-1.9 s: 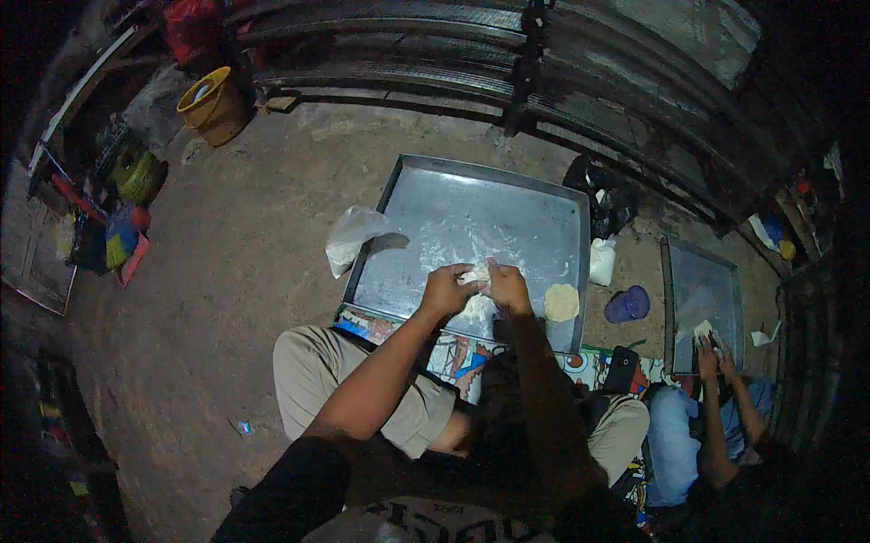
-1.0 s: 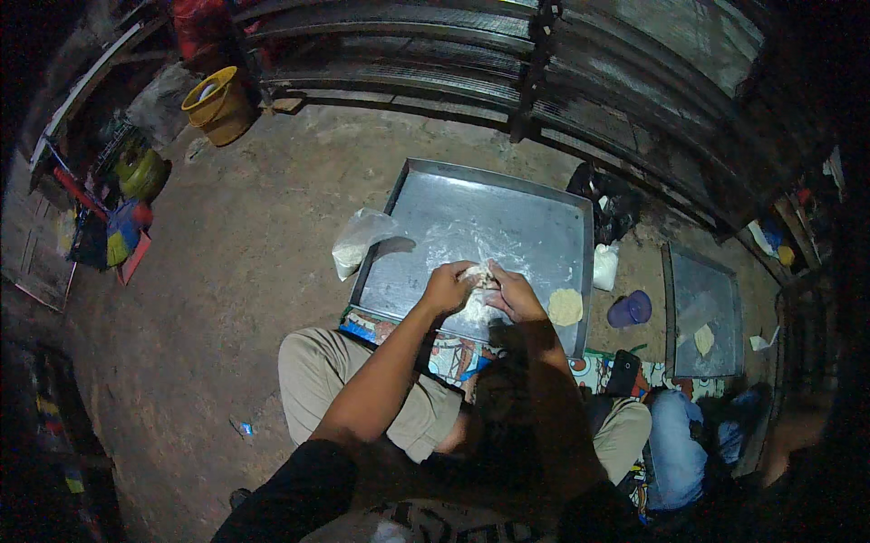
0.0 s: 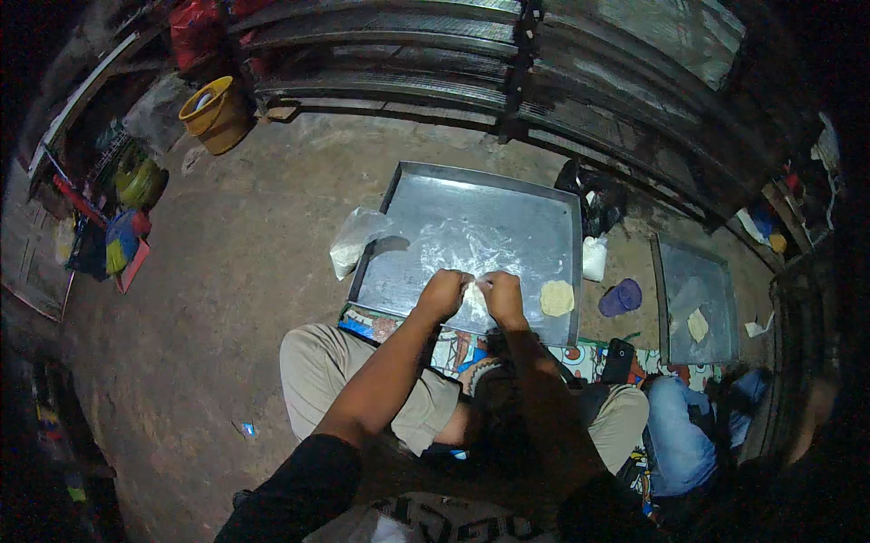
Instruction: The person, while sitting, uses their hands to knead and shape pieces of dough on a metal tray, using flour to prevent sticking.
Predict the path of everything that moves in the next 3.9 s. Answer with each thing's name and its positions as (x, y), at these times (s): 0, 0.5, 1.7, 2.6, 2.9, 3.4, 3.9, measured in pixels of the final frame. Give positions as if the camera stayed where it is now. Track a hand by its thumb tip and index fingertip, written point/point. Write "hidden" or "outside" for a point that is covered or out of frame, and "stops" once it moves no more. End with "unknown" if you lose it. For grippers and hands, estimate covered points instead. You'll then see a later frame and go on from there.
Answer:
white floury dough lump: (473, 292) (465, 277) (475, 278) (483, 273) (463, 280) (470, 292) (469, 287)
left hand: (468, 288)/(469, 283) (465, 283)/(463, 272) (470, 277)/(472, 271) (460, 287)/(465, 273) (452, 278)/(455, 270) (451, 306)/(456, 283) (460, 277)/(462, 272)
right hand: (478, 285)/(481, 276) (495, 266)/(497, 261) (488, 269)/(483, 269) (493, 273)/(495, 261) (472, 278)/(475, 269) (501, 262)/(499, 253) (478, 295)/(480, 272)

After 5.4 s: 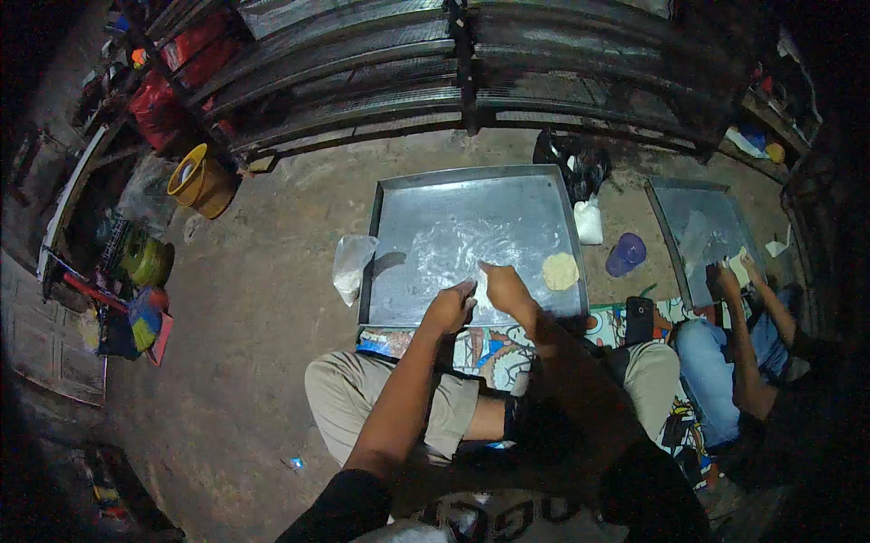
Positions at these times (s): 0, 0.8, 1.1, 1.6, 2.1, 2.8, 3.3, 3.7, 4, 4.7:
white floury dough lump: (480, 288) (476, 286) (468, 291) (475, 273) (453, 277) (466, 273) (472, 272) (469, 268) (483, 269) (469, 280)
left hand: (473, 300)/(472, 284) (478, 293)/(480, 273) (464, 299)/(465, 285) (467, 281)/(464, 267) (461, 279)/(456, 268) (463, 278)/(465, 268) (459, 288)/(463, 264) (461, 276)/(458, 265) (481, 286)/(481, 271) (457, 292)/(462, 275)
right hand: (491, 281)/(484, 268) (498, 286)/(498, 276) (475, 294)/(478, 284) (475, 271)/(473, 271) (472, 271)/(478, 266) (471, 271)/(480, 266) (471, 283)/(477, 271) (479, 272)/(478, 263) (492, 267)/(494, 258) (493, 268)/(490, 252)

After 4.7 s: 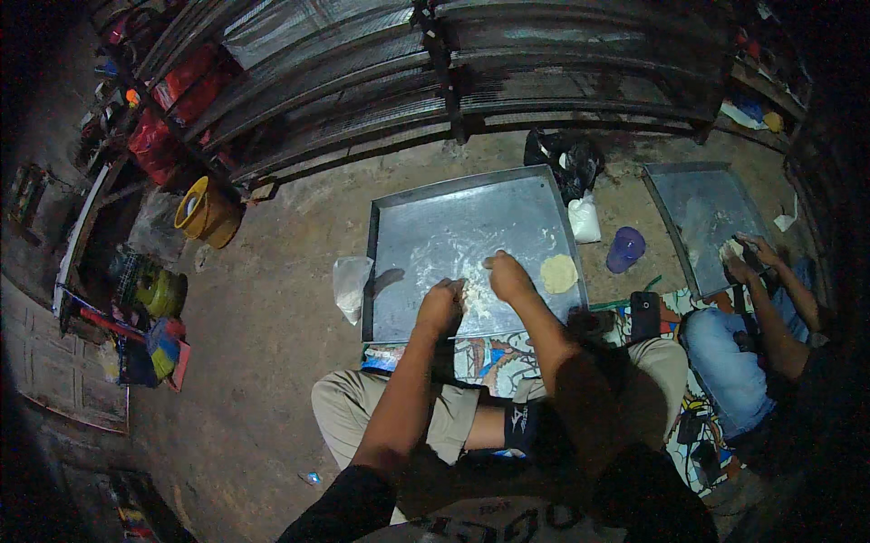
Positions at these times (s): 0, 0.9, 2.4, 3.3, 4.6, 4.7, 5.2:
white floury dough lump: (468, 291) (472, 296) (474, 296) (463, 283) (470, 276) (489, 268) (482, 298)
left hand: (456, 303)/(460, 286) (462, 299)/(475, 275) (470, 308)/(465, 278) (447, 275)/(464, 283) (466, 269)/(472, 277) (484, 273)/(482, 270) (488, 296)/(486, 286)
right hand: (492, 276)/(488, 260) (509, 265)/(511, 259) (489, 295)/(487, 285) (474, 273)/(467, 279) (476, 267)/(471, 279) (492, 261)/(478, 272) (495, 250)/(497, 264)

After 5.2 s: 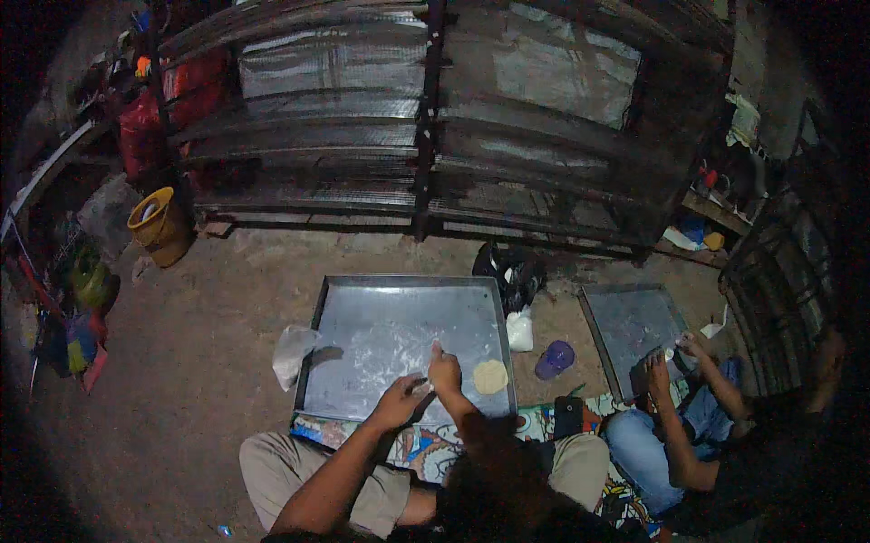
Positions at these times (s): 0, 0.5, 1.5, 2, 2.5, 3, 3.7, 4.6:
white floury dough lump: (423, 388) (403, 377) (390, 372) (396, 367) (413, 373) (407, 366) (428, 371) (422, 376)
left hand: (430, 387)/(428, 378) (401, 368)/(407, 373) (394, 370)/(392, 367) (396, 366)/(394, 361) (412, 374)/(409, 356) (393, 357)/(416, 365) (430, 373)/(425, 356) (417, 397)/(410, 376)
right hand: (440, 346)/(437, 359) (415, 364)/(417, 357) (406, 398)/(405, 397) (412, 378)/(412, 377) (417, 364)/(412, 364) (409, 368)/(412, 354) (430, 361)/(419, 366) (428, 374)/(433, 360)

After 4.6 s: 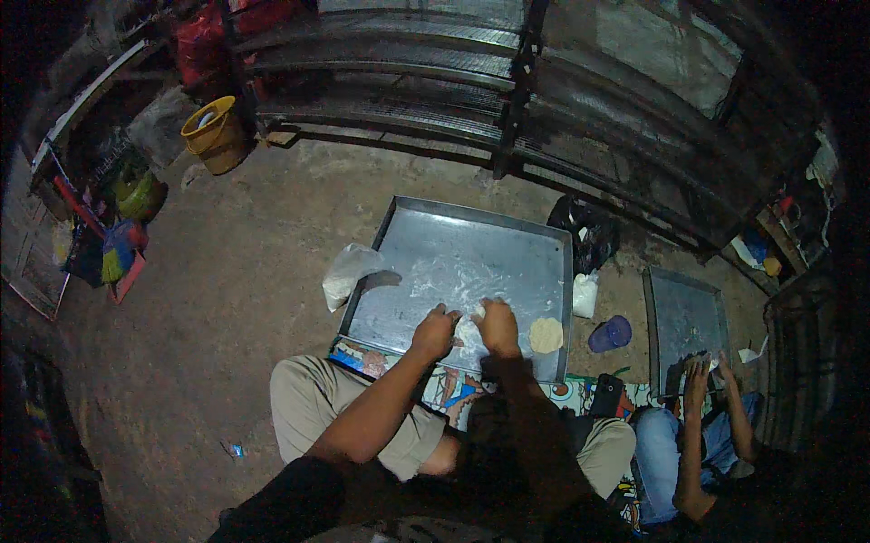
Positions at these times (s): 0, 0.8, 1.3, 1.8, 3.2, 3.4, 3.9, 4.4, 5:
white floury dough lump: (470, 319) (463, 333) (457, 323) (458, 331) (453, 327) (456, 319) (461, 312) (465, 312) (461, 302)
flat yellowish dough disc: (546, 335) (546, 335) (546, 335) (546, 335) (546, 335) (551, 334) (505, 329) (475, 338) (475, 338)
left hand: (461, 340)/(458, 317) (457, 338)/(460, 324) (457, 329)/(458, 313) (454, 346)/(448, 321) (457, 340)/(460, 317) (456, 331)/(458, 324) (465, 318)/(464, 306) (459, 308)/(459, 310) (452, 301)/(463, 301)
right hand: (477, 318)/(485, 304) (466, 330)/(467, 329) (491, 326)/(503, 313) (459, 336)/(463, 327) (529, 313)/(537, 304) (528, 324)/(536, 320) (501, 321)/(514, 308) (465, 323)/(470, 302) (469, 305)/(470, 302)

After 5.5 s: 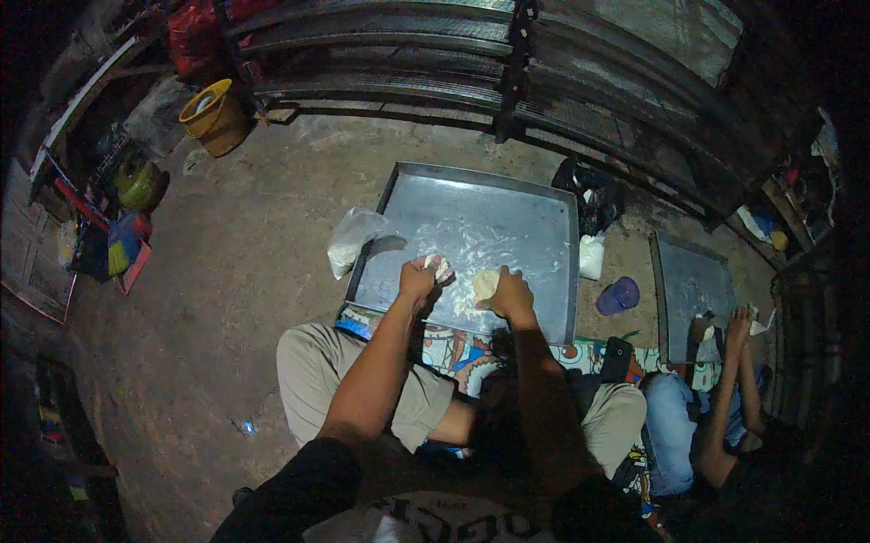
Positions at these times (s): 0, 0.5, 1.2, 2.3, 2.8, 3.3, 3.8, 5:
white floury dough lump: (438, 267) (447, 261) (453, 258) (442, 267) (427, 277) stops
flat yellowish dough disc: (487, 284) (513, 289) (528, 284) stops
left hand: (440, 257)/(441, 261) (455, 266)/(455, 257) (459, 261)/(451, 252) (447, 265)/(445, 265) (428, 279)/(428, 272) (428, 285)/(429, 282) stops
right hand: (479, 306)/(504, 277) (510, 276)/(523, 262) (486, 259)/(482, 274) (480, 260)/(481, 247) (462, 294)/(460, 287) (474, 284)/(474, 284) (447, 289)/(448, 286) (474, 286)/(478, 279)

